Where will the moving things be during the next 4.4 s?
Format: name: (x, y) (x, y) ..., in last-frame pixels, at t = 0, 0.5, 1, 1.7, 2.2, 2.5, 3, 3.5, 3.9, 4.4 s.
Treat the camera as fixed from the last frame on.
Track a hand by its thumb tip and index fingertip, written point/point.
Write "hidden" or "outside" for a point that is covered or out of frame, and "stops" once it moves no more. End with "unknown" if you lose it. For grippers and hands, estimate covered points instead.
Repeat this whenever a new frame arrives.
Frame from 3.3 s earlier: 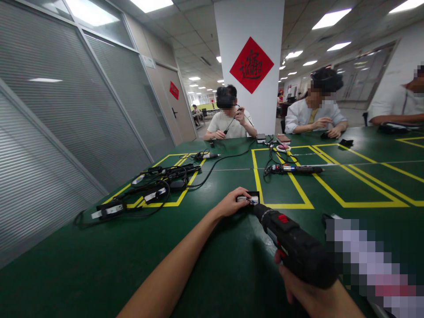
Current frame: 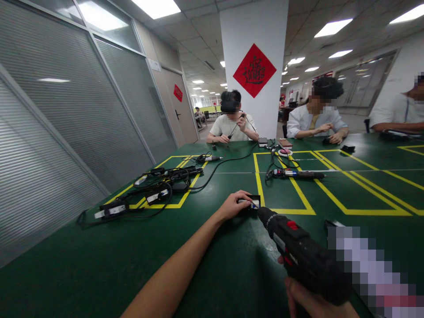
black and red cordless drill: (306, 256) (304, 258) (303, 259) (298, 255) stops

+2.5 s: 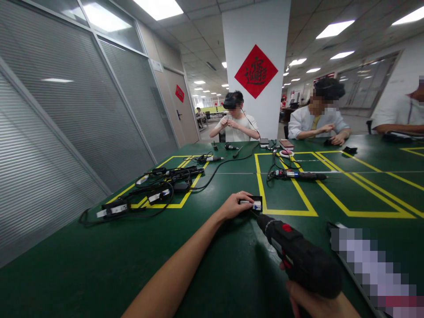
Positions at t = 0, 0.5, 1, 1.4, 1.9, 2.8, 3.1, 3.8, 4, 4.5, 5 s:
right hand: (292, 284)/(281, 268) (293, 284)/(280, 267) (292, 285)/(280, 265) (291, 283)/(278, 259) (291, 283)/(276, 256) (284, 281)/(277, 272) (284, 284)/(277, 268) (279, 280)/(274, 281) (282, 280)/(274, 262) (281, 280)/(281, 285) (281, 279)/(278, 274)

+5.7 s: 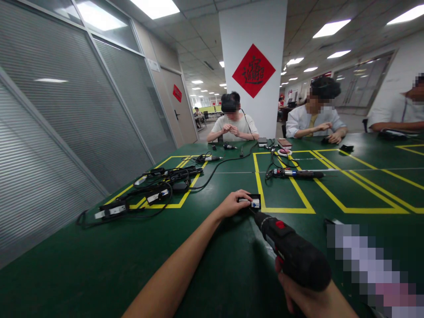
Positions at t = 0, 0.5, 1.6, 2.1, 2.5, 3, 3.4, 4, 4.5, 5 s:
right hand: (275, 276)/(275, 273) (275, 273)/(276, 272) (278, 279)/(277, 271) (278, 280)/(279, 271) (277, 279)/(278, 269) (280, 274)/(278, 269) (281, 276)/(277, 267) (279, 279)/(277, 268) (280, 288)/(277, 279) (281, 283)/(278, 269)

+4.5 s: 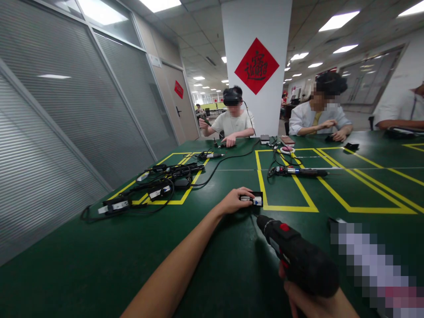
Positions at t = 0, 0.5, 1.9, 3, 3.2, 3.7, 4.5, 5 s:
black and red cordless drill: (298, 255) (300, 253) (295, 251) stops
right hand: (284, 286)/(281, 277) (285, 282)/(282, 268) (281, 273)/(279, 273) (277, 276)/(275, 270) (278, 278)/(278, 278) (278, 275)/(277, 276) (277, 278)/(276, 275) (276, 284)/(282, 283)

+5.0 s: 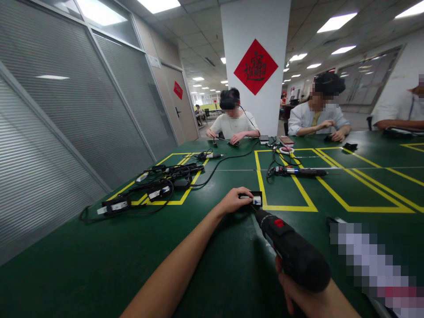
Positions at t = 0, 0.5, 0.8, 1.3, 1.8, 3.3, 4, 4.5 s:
right hand: (275, 283)/(280, 282) (276, 282)/(281, 281) (277, 284)/(283, 280) (277, 283)/(283, 277) (275, 272)/(275, 267) (278, 267)/(277, 273) (278, 271)/(277, 268) (276, 270)/(275, 271)

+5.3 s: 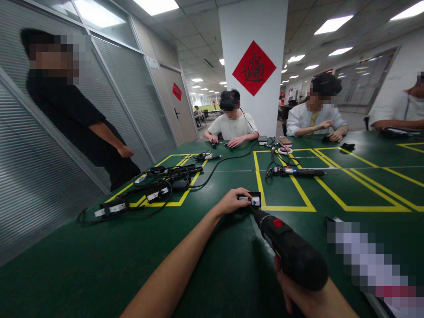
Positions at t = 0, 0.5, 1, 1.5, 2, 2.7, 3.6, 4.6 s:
right hand: (273, 280)/(281, 277) (274, 277)/(277, 270) (273, 280)/(278, 268) (276, 270)/(277, 268) (271, 270)/(274, 266) (276, 269)/(276, 269) stops

